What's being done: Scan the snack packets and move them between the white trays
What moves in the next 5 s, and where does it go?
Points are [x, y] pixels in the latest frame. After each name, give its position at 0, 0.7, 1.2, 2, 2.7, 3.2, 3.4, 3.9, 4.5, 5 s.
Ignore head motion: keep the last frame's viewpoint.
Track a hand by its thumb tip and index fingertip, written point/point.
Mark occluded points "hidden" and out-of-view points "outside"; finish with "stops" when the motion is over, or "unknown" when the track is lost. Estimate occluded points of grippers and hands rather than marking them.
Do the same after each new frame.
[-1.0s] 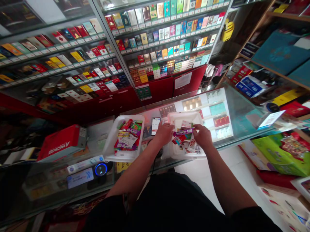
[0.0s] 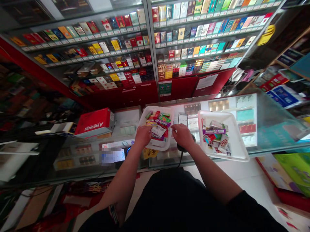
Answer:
purple candy stick pack: [157, 138] [154, 137] [153, 136] [166, 127] [187, 125] [192, 126] [192, 127] [194, 128] [205, 129] [219, 136]
left hand: [151, 132]/[153, 129] [146, 133]/[149, 131] [143, 134]/[147, 134] [154, 125]/[158, 120] [174, 121]/[177, 118] [180, 122]/[183, 121] [181, 123]/[184, 121] [182, 124]/[186, 121] [194, 124]/[199, 123] [213, 140]/[216, 139]
right hand: [174, 130]/[171, 129] [163, 138]/[161, 136] [164, 137]/[161, 136] [181, 126]/[178, 121] [201, 124]/[197, 118] [208, 126]/[204, 120] [208, 127]/[204, 121] [210, 128]/[206, 123] [220, 130]/[216, 125] [231, 132]/[226, 127]

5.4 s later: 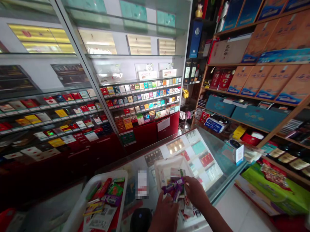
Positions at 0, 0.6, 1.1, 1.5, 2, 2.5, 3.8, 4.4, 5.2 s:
purple candy stick pack: [178, 191] [173, 199] [167, 209] stops
slim pale snack stick pack: hidden hidden hidden outside outside outside [139, 198] [145, 196] [166, 196]
left hand: [177, 220]/[180, 213] [143, 231]/[149, 223] outside outside outside outside [126, 200]/[130, 190] [134, 197]/[137, 188] [156, 206]/[159, 203]
right hand: [187, 185]/[181, 181] [166, 185]/[162, 182] [124, 222]/[121, 219] outside outside unknown

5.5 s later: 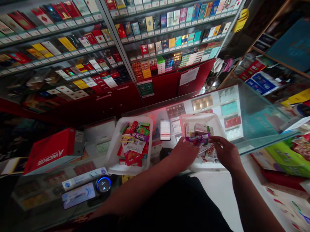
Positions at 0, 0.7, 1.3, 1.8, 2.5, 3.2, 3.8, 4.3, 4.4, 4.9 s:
slim pale snack stick pack: [204, 148] [204, 147] [201, 151] [199, 155] [199, 155] [199, 155] [199, 155] hidden hidden hidden
white snack packet with black lettering: [136, 146] [136, 146] [136, 146] [136, 146] [134, 148] [138, 147] [139, 142] [154, 136] [157, 136] [164, 137]
left hand: [195, 152]/[196, 151] [197, 151]/[197, 149] [164, 145]/[165, 142] [142, 155]/[141, 150] [137, 155]/[139, 156] [123, 148]/[123, 144] [127, 145]/[126, 139] [142, 136]/[141, 130] [145, 135]/[145, 129] [152, 135]/[152, 129]
right hand: [214, 142]/[210, 138] [207, 139]/[206, 136] [173, 136]/[170, 133] [149, 145]/[147, 146] unknown

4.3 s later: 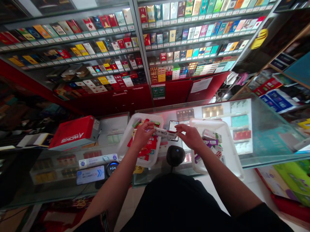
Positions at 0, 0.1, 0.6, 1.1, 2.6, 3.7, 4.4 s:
white snack packet with black lettering: [164, 133] [167, 133] [173, 136] [173, 137] [220, 158] [216, 164] [216, 164]
red and white snack pouch: [147, 150] [147, 150] [147, 150] [147, 150] [147, 150] [147, 150] [132, 146]
left hand: [155, 130]/[154, 125] [158, 129]/[158, 124] [163, 131]/[164, 126] [165, 131]/[165, 127] [209, 153]/[212, 150] [161, 146]/[162, 143] [136, 147]/[133, 143]
right hand: [179, 133]/[175, 128] [181, 134]/[177, 128] [186, 139]/[181, 132] [186, 139]/[182, 134] [235, 153]/[233, 146] [190, 144]/[187, 141] [139, 156]/[140, 153]

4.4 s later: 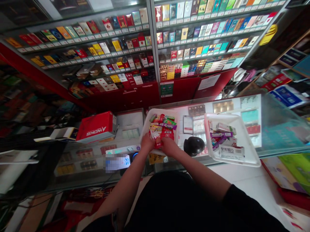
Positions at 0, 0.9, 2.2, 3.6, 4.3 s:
red and white snack pouch: [156, 136] [157, 138] [182, 126] [209, 123] [244, 140]
left hand: [156, 139]/[152, 135] [155, 136]/[150, 132] [174, 123]/[170, 117] [198, 117]/[198, 112] [231, 140]/[231, 134]
right hand: [161, 145]/[161, 143] [162, 136]/[161, 137] [199, 127]/[196, 121] [222, 127]/[219, 122] [259, 136]/[260, 131]

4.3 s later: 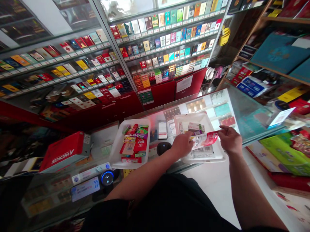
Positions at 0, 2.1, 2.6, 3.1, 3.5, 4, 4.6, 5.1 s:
pale pink snack packet: [128, 148] [124, 152] [121, 152] [110, 157] [118, 139] [142, 124] [157, 126] [163, 125]
left hand: [193, 141]/[194, 135] [127, 151]/[128, 147] unknown
right hand: [219, 132]/[220, 127] [130, 158]/[129, 159] [129, 154]/[130, 151] unknown

